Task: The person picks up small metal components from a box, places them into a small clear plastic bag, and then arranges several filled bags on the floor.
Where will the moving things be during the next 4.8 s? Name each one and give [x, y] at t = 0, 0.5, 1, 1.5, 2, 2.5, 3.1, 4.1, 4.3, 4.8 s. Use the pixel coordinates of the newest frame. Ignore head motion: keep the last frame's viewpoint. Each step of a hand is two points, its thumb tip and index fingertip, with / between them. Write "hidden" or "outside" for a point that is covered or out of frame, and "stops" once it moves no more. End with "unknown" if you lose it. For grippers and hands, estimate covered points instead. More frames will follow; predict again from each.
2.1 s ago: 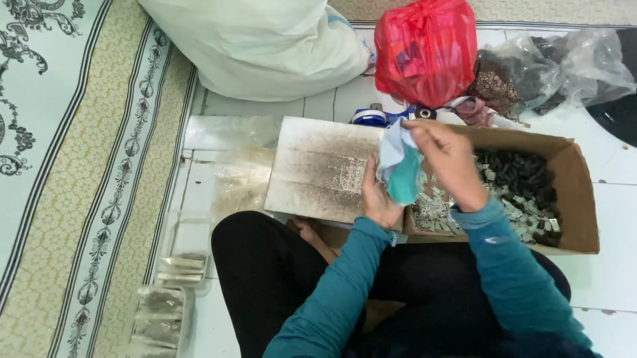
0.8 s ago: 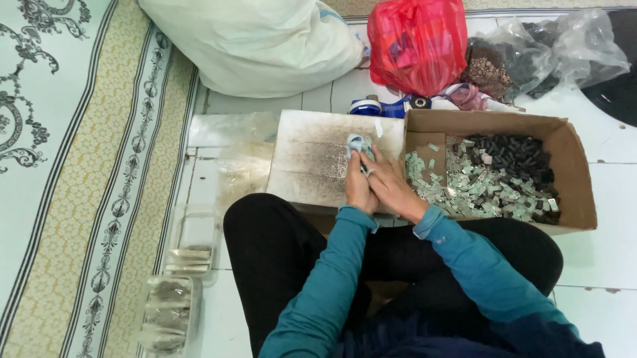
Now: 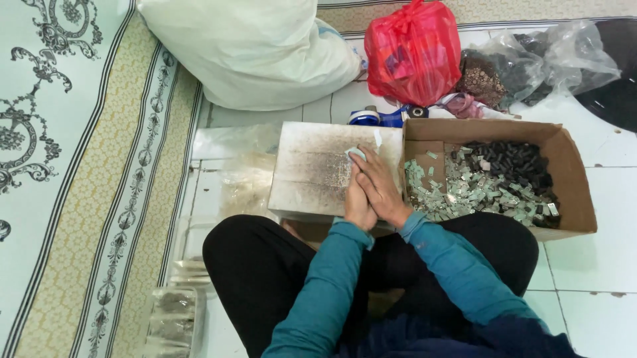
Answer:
light blue cloth: [355, 155] [370, 145] [346, 143] [336, 114] stops
left hand: [355, 161]/[360, 159] [384, 146]/[373, 140] [352, 137]/[338, 136] [345, 99]/[325, 100] [415, 216]/[418, 194] [412, 206]/[409, 199] [418, 207]/[418, 201] [413, 209]/[415, 208] [420, 193]/[423, 185] [424, 192]/[425, 184]
right hand: [358, 175]/[350, 155] [384, 150]/[376, 134] [396, 147]/[382, 140] [416, 155]/[408, 146] [466, 204]/[458, 196] [427, 200]/[429, 193] [449, 198]/[454, 201] [432, 203]/[439, 203] [424, 175]/[422, 174] [449, 174]/[451, 173]

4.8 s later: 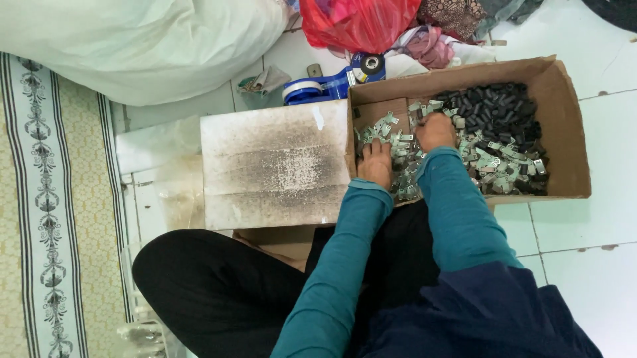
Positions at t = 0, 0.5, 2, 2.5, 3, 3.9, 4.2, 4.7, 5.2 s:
left hand: [388, 157]/[388, 147] [387, 165]/[387, 156] [385, 166]/[382, 142] [385, 163]/[384, 141] [386, 153]/[382, 126] [390, 161]/[387, 139] [390, 160]/[390, 138] [380, 138]/[379, 117] [367, 140]/[373, 120]
right hand: [418, 127]/[421, 124] [432, 122]/[436, 118] [430, 131]/[436, 120] [423, 132]/[425, 127] [406, 136]/[417, 132] [443, 120]/[441, 120] [441, 126]/[441, 123] [400, 138]/[404, 125] [399, 139]/[391, 133]

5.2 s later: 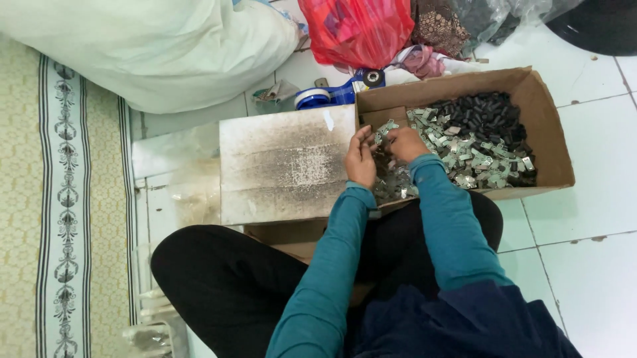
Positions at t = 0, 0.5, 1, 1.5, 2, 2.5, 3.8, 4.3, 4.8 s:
small flat metal blade: hidden hidden hidden hidden hidden hidden hidden [355, 141] [317, 151]
left hand: [363, 145]/[367, 127] [373, 153]/[376, 136] [314, 165]/[314, 149] [383, 165]/[385, 160] [374, 147]/[376, 134] [351, 148]/[350, 141] [375, 150]/[377, 129] [353, 147]/[352, 133] [340, 160]/[350, 145]
right hand: [391, 147]/[383, 142] [379, 149]/[379, 145] [349, 145]/[342, 138] [399, 148]/[397, 146] [396, 143]/[395, 147] [364, 143]/[358, 136] [398, 149]/[395, 151] [357, 148]/[354, 143] [383, 130]/[380, 122]

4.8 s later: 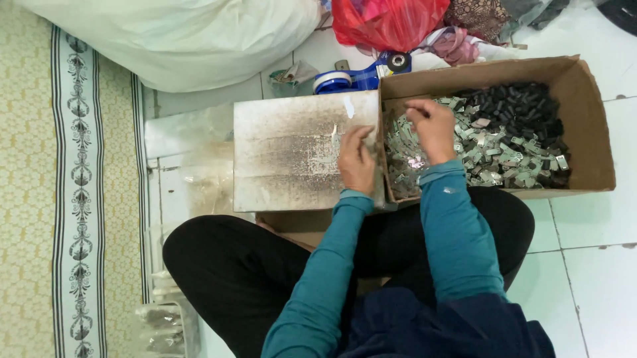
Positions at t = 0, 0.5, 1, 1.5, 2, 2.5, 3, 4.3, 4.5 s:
small flat metal blade: hidden hidden [394, 115] [344, 144] hidden hidden hidden hidden hidden
left hand: [361, 142]/[373, 127] [400, 150]/[398, 123] [398, 137]/[395, 117] [347, 162]/[332, 138] [410, 178]/[412, 172] [407, 179]/[403, 182] [407, 167]/[410, 143] [400, 171]/[395, 168] [400, 170]/[394, 167]
right hand: [408, 113]/[406, 104] [415, 138]/[411, 140] [403, 131]/[400, 125] [363, 138]/[355, 127] [419, 110]/[417, 103] [411, 129]/[408, 120] [415, 129]/[412, 131] [391, 129]/[394, 120] [390, 129]/[393, 121]

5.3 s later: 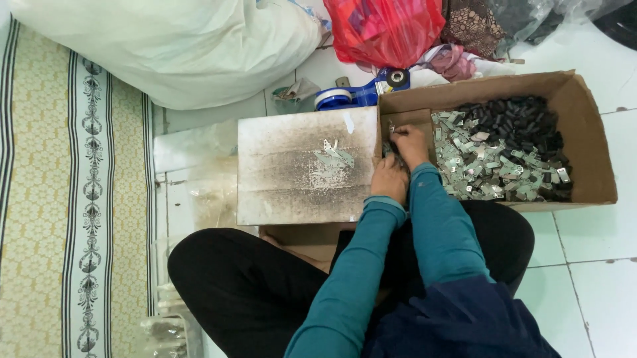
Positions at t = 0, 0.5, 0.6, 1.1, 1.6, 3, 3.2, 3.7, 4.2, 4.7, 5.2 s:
small flat metal blade: [392, 130] [408, 147] [406, 150] [402, 151] [348, 153] [336, 155] hidden hidden hidden hidden hidden
small flat metal blade: hidden hidden hidden hidden hidden [389, 129] [341, 142] [334, 152] hidden hidden hidden
small flat metal blade: hidden hidden hidden hidden hidden hidden hidden hidden [405, 141] [380, 141] [336, 157]
left hand: [402, 182]/[401, 173] [400, 149]/[397, 137] [397, 142]/[397, 136] [394, 143]/[393, 141] [330, 155]/[322, 146] [391, 140]/[386, 132] [351, 148]/[337, 137] [406, 161]/[410, 139] [397, 142]/[400, 129] [376, 147]/[378, 132] [371, 159]/[382, 144]
right hand: [391, 136]/[395, 131] [416, 151]/[414, 143] [417, 157]/[414, 149] [410, 164]/[407, 154] [367, 154]/[358, 147] [395, 140]/[393, 137] [361, 148]/[355, 137] [414, 141]/[411, 139] [407, 144]/[408, 142] [382, 139]/[382, 132] [419, 123]/[415, 115]

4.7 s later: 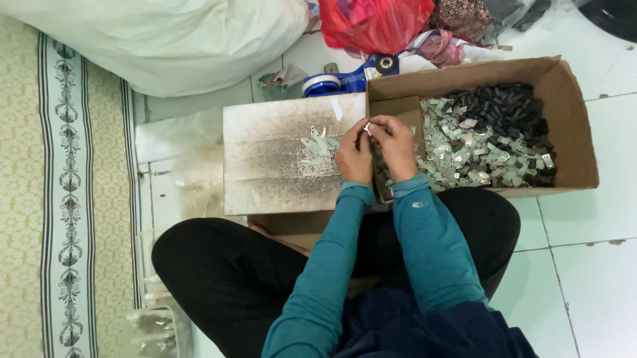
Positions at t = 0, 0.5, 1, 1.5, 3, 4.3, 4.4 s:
small flat metal blade: [367, 128] [324, 144] hidden hidden hidden hidden hidden
left hand: [364, 134]/[366, 119] [359, 146]/[369, 132] [392, 156]/[394, 151] [385, 142]/[388, 130] [388, 160]/[390, 157] [383, 142]/[389, 125] [384, 142]/[390, 126]
right hand: [370, 127]/[370, 119] [406, 111]/[402, 102] [414, 142]/[411, 142] [405, 135]/[404, 133] [409, 152]/[408, 153] [419, 142]/[410, 135] [419, 143]/[409, 134]

